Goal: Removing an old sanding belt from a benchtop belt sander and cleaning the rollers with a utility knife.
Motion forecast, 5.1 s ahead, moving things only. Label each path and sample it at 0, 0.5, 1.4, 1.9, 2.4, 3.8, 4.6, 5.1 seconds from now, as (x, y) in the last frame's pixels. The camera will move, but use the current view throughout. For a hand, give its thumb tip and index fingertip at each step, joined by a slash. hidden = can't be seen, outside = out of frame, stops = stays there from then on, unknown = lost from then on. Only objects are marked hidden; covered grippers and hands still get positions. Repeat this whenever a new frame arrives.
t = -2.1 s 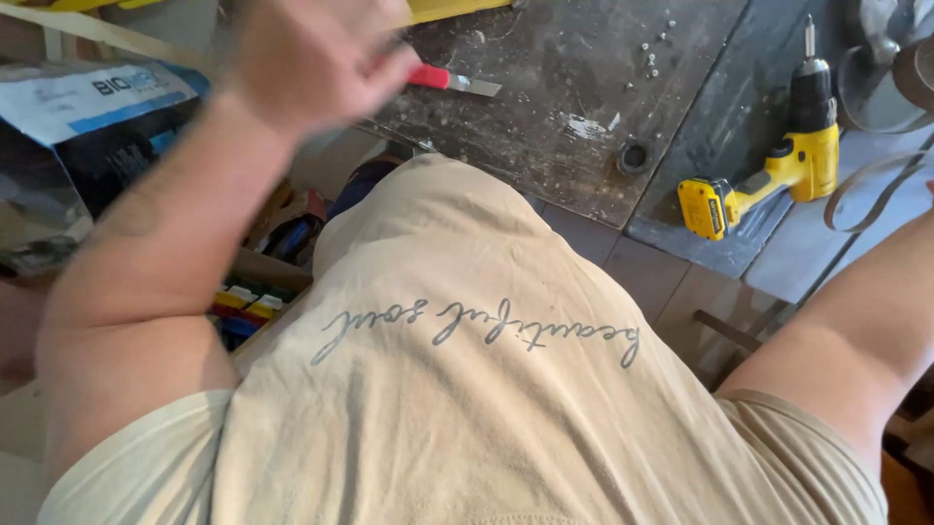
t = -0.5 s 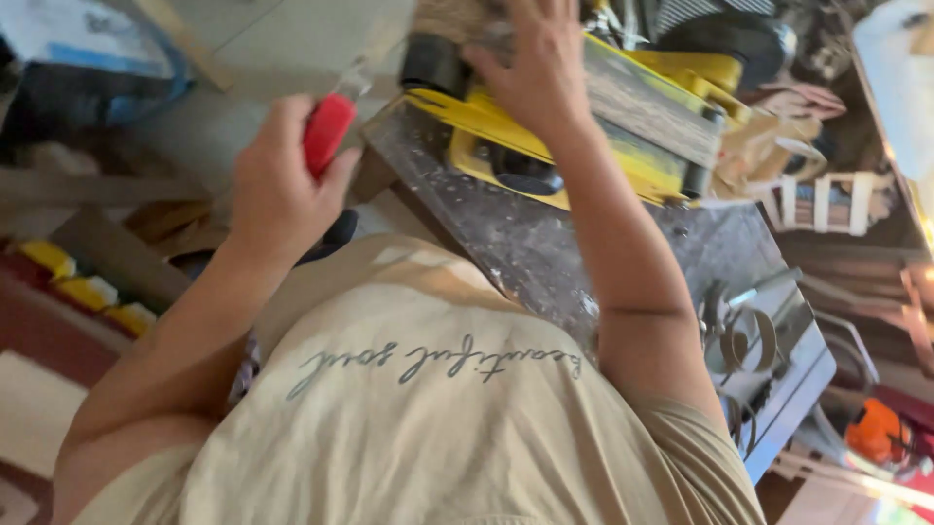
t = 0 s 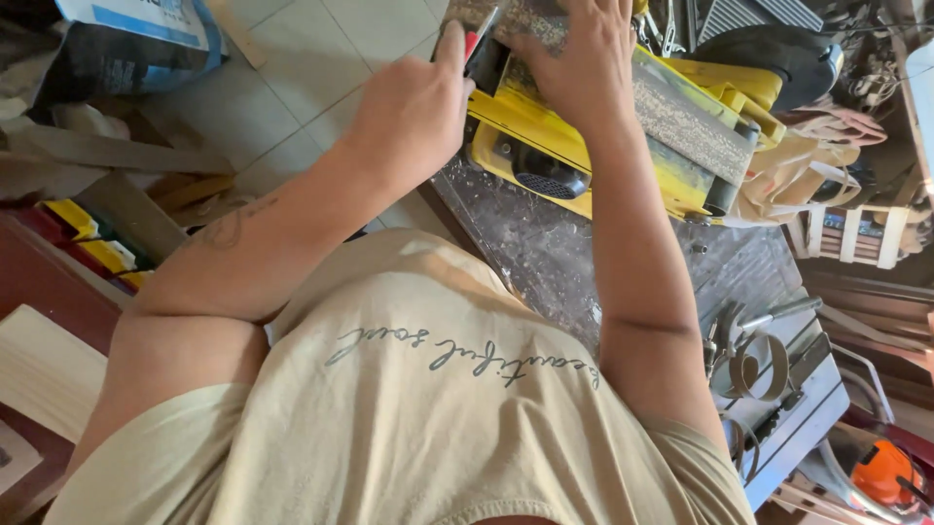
red utility knife: (473, 41) hidden hidden hidden (468, 69) (461, 53) (460, 48) (466, 36)
left hand: (464, 83)/(450, 33) (467, 73)/(471, 29) (470, 62)/(467, 57) (470, 63)/(469, 48) (430, 95)/(466, 35) (417, 53)/(461, 19) (418, 57)/(459, 20) (421, 48)/(465, 8)
right hand: (514, 36)/outside (514, 35)/outside (512, 35)/(537, 3) (516, 37)/outside (510, 43)/outside (521, 54)/(546, 36) (520, 53)/(542, 28) (517, 50)/(543, 23)

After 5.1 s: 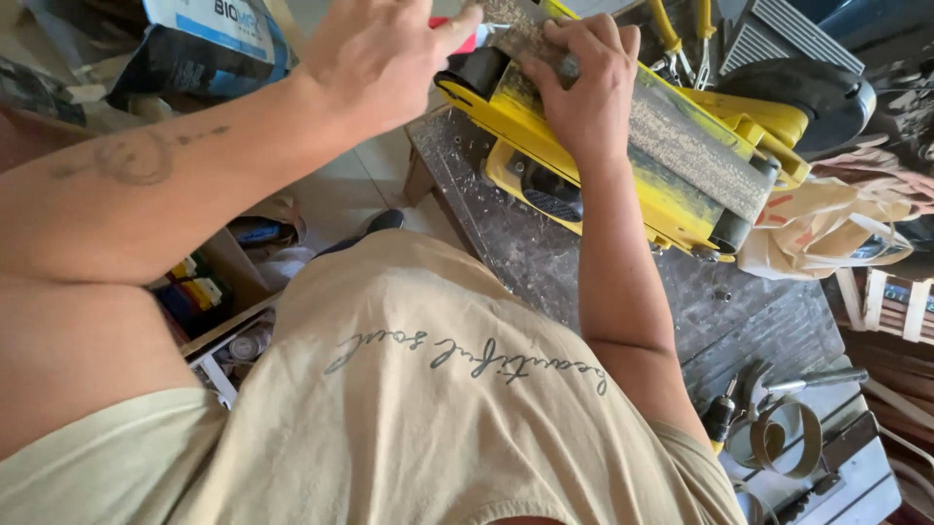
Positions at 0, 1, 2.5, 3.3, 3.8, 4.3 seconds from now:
red utility knife: (467, 34) (472, 35) (464, 8) (469, 8) (482, 8) hidden
left hand: (425, 43)/(468, 7) (442, 41)/(485, 2) (428, 13)/outside (429, 8)/outside (450, 6)/outside unknown
right hand: (524, 57)/(550, 31) (526, 58)/(548, 35) (524, 64)/(547, 37) (529, 66)/(549, 37) (532, 64)/(554, 35) (535, 95)/(579, 47)

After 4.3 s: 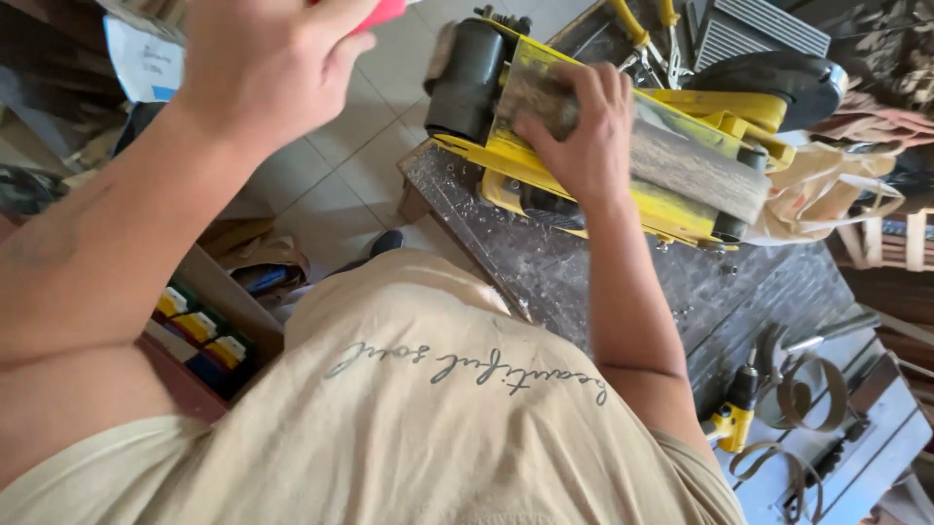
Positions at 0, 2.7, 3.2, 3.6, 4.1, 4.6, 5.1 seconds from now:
worn sanding belt: (668, 157) hidden hidden hidden hidden (739, 459) (739, 459)

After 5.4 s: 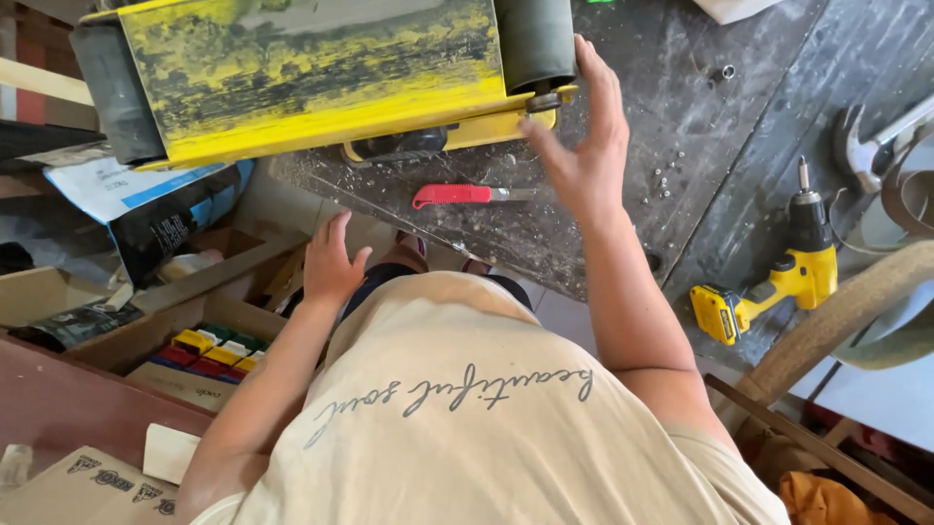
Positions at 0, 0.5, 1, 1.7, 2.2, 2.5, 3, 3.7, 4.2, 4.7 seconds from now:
large black sander roller: (117, 90) (117, 90) (117, 90) (117, 90) (129, 80) (171, 93) (92, 75) (92, 75) (92, 75) (82, 73)
left hand: (367, 248)/(349, 213) (359, 255)/(342, 223) (357, 258)/(339, 227) (157, 126)/(155, 122) (57, 103)/(149, 71) (125, 110)/(159, 72) (43, 90)/(42, 38) (66, 104)/(110, 76) (40, 36)/outside (102, 46)/outside
right hand: (524, 116)/(581, 45) (540, 98)/(575, 62) (544, 96)/(580, 60) (323, 118)/(346, 118) (179, 100)/(206, 97) (196, 96)/(200, 96) (155, 92)/(194, 94) (158, 91)/(195, 91) (187, 93)/(205, 96) (188, 95)/(205, 99)

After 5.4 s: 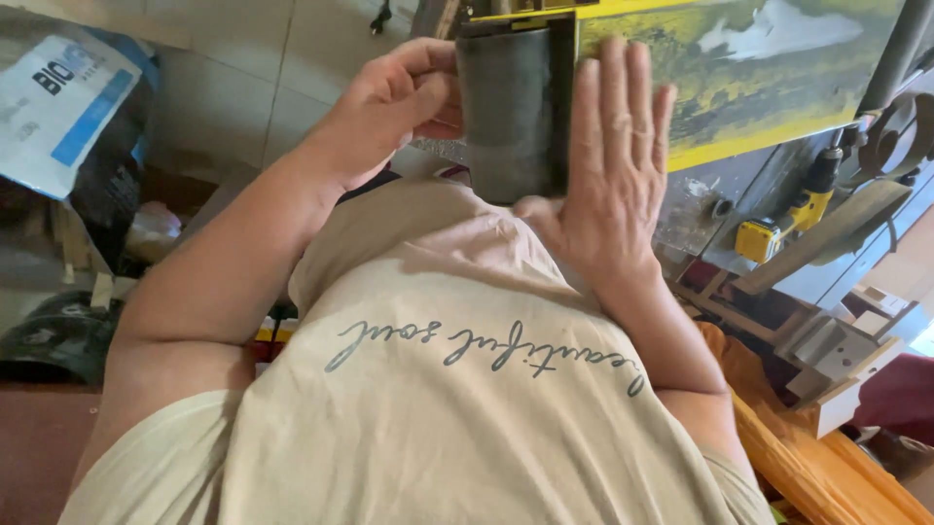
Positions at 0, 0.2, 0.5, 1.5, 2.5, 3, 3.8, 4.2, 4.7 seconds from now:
large black sander roller: (506, 117) (507, 98) (512, 108) (506, 112) (519, 104) stops
left hand: (450, 82)/(477, 69) (434, 54)/(514, 89) (492, 109)/(525, 89) (448, 86)/(478, 96) (380, 97)/(408, 112) (349, 121)/(384, 130) (435, 165)/(447, 176) (426, 159)/(441, 138) (452, 153)/(451, 115)
right hand: (519, 213)/(590, 71) (406, 256)/(400, 138) (508, 194)/(525, 163) (723, 166)/(818, 80) (602, 150)/(656, 17) (768, 65)/(808, 3) (629, 170)/(768, 17) (577, 252)/(617, 116) (567, 241)/(631, 102)

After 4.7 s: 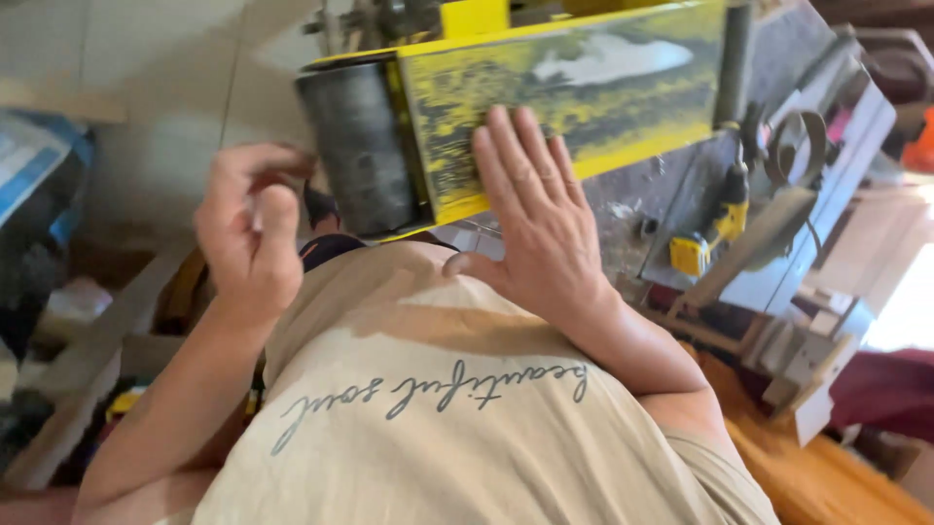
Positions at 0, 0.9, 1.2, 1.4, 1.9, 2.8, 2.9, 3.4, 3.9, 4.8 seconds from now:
left hand: (277, 195)/(296, 160) (348, 199)/(288, 98) (342, 194)/(337, 127) (328, 196)/(325, 144) (325, 232)/(343, 251) (109, 215)/(92, 263) outside unknown
right hand: (439, 272)/(477, 135) (515, 234)/(581, 126) (499, 240)/(578, 140) (476, 249)/(558, 157) (440, 252)/(516, 147) (271, 278)/(295, 215) (74, 232)/(72, 170) unknown

